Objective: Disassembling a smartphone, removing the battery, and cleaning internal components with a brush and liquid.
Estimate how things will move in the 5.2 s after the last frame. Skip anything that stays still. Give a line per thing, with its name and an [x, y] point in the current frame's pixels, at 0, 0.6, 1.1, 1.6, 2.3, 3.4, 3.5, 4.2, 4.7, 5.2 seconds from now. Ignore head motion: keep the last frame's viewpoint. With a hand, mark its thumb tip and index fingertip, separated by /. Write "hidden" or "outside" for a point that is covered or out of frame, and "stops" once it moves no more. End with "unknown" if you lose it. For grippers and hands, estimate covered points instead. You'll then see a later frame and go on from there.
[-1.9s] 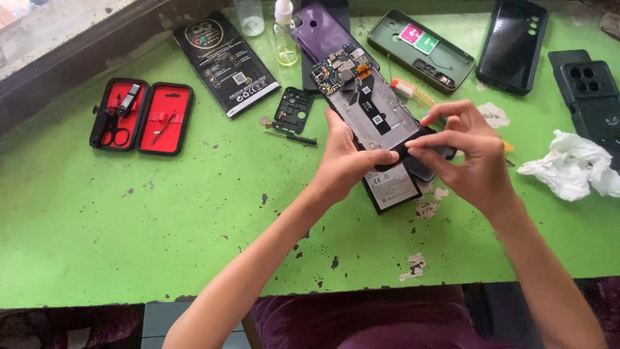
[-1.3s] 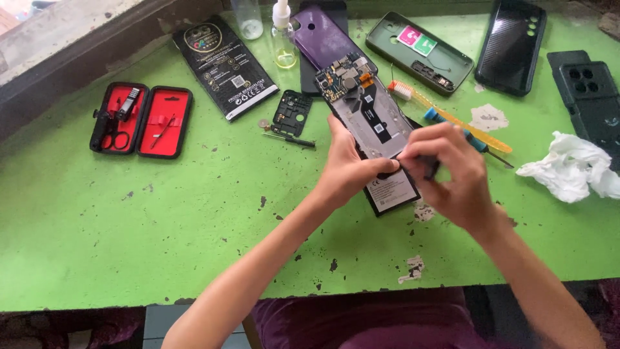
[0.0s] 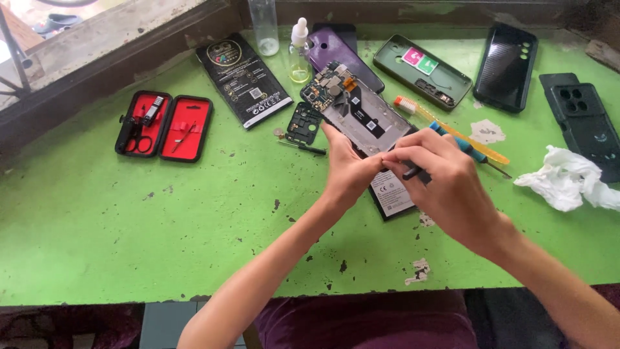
opened smartphone with exposed circuit board: [358, 114] [345, 101] [349, 104] [352, 100] [356, 102] [354, 106] [354, 106] [350, 108] [351, 107] [355, 105]
small black screwdriver: [412, 173] [424, 145] [457, 136] [449, 135] [448, 146] [443, 146] [443, 146] [432, 159] [425, 168] [431, 173]
left hand: [397, 151]/[319, 120] [376, 158]/[315, 114] [395, 146]/[313, 121] [399, 150]/[321, 119] [402, 156]/[327, 120] [396, 147]/[357, 123] [399, 148]/[358, 123] [396, 150]/[347, 117] [397, 156]/[334, 114] [399, 160]/[330, 119]
right hand: [387, 164]/[389, 156] [380, 157]/[380, 153] [417, 144]/[419, 139] [411, 140]/[413, 133] [411, 142]/[416, 135] [408, 145]/[412, 144] [405, 143]/[409, 143] [407, 136]/[410, 137] [412, 141]/[416, 137] [419, 140]/[419, 135]

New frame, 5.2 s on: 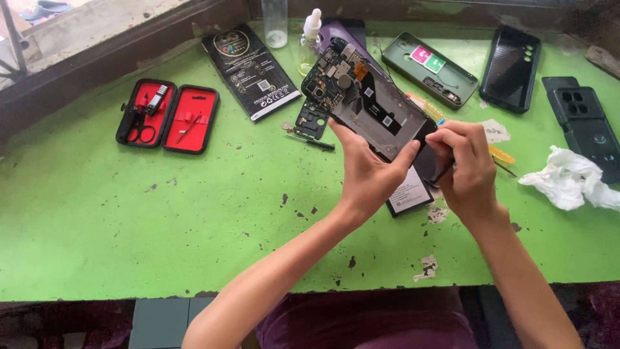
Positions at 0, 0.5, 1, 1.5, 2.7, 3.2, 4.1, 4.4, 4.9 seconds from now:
opened smartphone with exposed circuit board: [367, 102] [367, 106] [368, 109] [366, 108] [350, 110] stops
small black screwdriver: [443, 172] [442, 176] [479, 165] [536, 101] hidden hidden [465, 116] [458, 114] [458, 114]
blue precision screwdriver: [475, 147] [475, 147] [475, 147] [475, 147] [475, 147] [475, 147] [475, 147] [462, 141] [484, 113]
left hand: [410, 158]/[341, 115] [408, 157]/[337, 114] [416, 141]/[332, 120] [412, 144]/[324, 121] [383, 151]/[318, 119] [385, 151]/[318, 119] [384, 150]/[314, 117] [381, 151]/[314, 117] [388, 138]/[309, 117]
right hand: [431, 138]/[431, 133] [432, 144]/[429, 137] [450, 142]/[441, 138] [481, 106]/[449, 113] [431, 124]/[443, 110] [424, 127]/[434, 115] [413, 120]/[415, 119] [439, 137]/[440, 125] [471, 112]/[478, 108]

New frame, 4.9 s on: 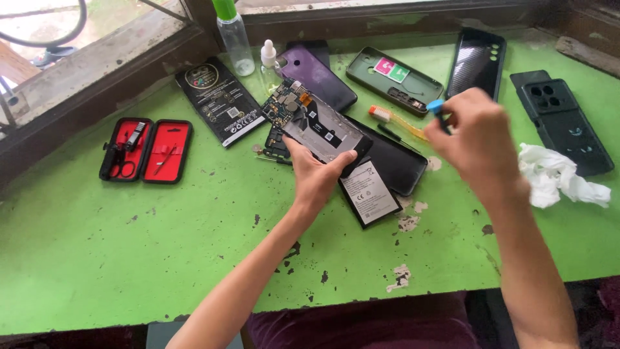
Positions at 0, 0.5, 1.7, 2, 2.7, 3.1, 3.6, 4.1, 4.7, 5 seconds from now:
blue precision screwdriver: [443, 118] [439, 112] [411, 140] [408, 140] [409, 140] [406, 147] [408, 142] [411, 150] [410, 141] [406, 147]
right hand: [433, 118]/[440, 114] [454, 110]/[471, 104] [422, 145]/[435, 128] [421, 147]/[433, 128] [419, 144]/[427, 129] [401, 157]/[427, 133] [427, 158]/[430, 122] [416, 152]/[446, 115] [414, 148]/[412, 136] [401, 159]/[420, 141]

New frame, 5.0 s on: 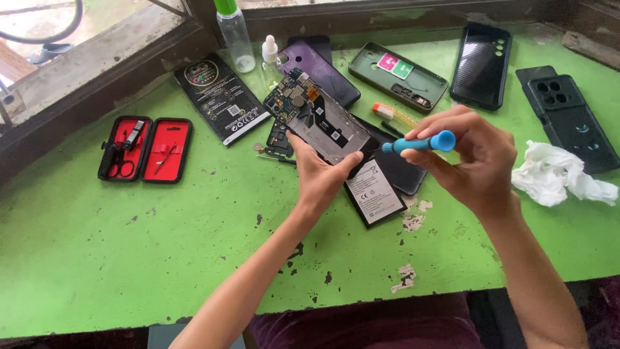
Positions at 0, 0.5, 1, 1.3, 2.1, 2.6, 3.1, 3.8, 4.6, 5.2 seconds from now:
right hand: [406, 157]/[426, 139] [408, 158]/[412, 136] [401, 151]/[417, 137] [394, 157]/[419, 140] [412, 147]/[418, 135] [402, 155]/[429, 140] [413, 161]/[413, 132] [404, 157]/[420, 144] stops

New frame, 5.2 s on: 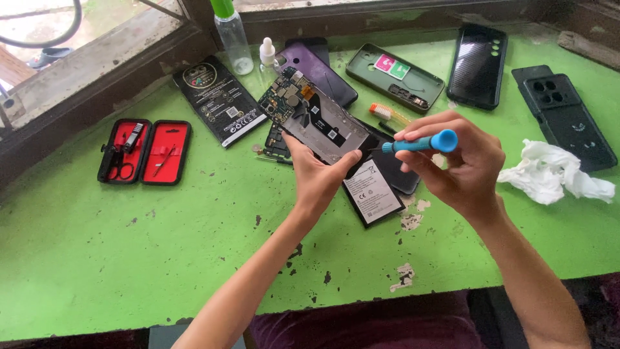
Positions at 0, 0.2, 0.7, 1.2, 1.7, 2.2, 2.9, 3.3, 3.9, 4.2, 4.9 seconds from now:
blue precision screwdriver: [413, 144] [415, 148] [425, 140] [413, 146] [420, 147] [418, 136] [420, 142] [419, 139] [419, 145] [412, 142] [414, 151]
right hand: [399, 152]/[411, 143] [395, 159]/[419, 142] [405, 156]/[416, 140] [402, 160]/[409, 146] [397, 160]/[418, 135] [426, 140]/[409, 127] [412, 149]/[432, 144] [427, 147]/[425, 128] [417, 152]/[430, 129] [415, 151]/[409, 137] [401, 162]/[430, 145]

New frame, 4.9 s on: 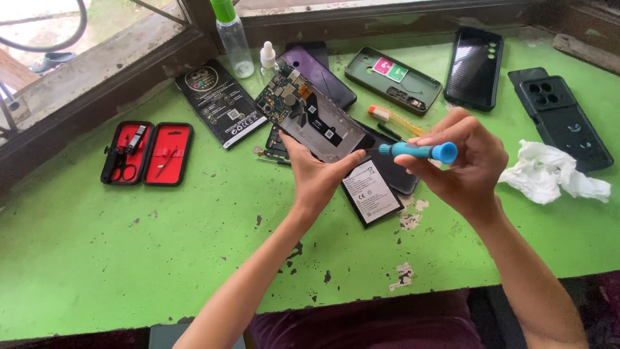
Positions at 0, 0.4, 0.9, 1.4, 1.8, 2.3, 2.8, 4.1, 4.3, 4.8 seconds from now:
opened smartphone with exposed circuit board: [314, 114] [313, 117] [314, 115] [315, 116] [315, 116] [316, 119] [323, 123] [355, 145] stops
blue precision screwdriver: [411, 150] [413, 144] [411, 149] [415, 143] [410, 150] [447, 124] [386, 150] [410, 172] stops
left hand: [362, 152]/[278, 129] [361, 150]/[276, 129] [351, 141]/[281, 132] [357, 148]/[280, 128] [359, 149]/[280, 130] [358, 149]/[280, 130] [359, 151]/[311, 111] [380, 178]/[351, 129] [379, 179]/[349, 129] [384, 185]/[352, 133]
right hand: [399, 161]/[426, 145] [408, 159]/[413, 139] [400, 161]/[424, 142] [407, 156]/[426, 135] [401, 162]/[429, 145] [439, 108]/[444, 96] [378, 154]/[380, 142] [389, 150]/[391, 132] [387, 148]/[390, 135] [381, 150]/[388, 131]

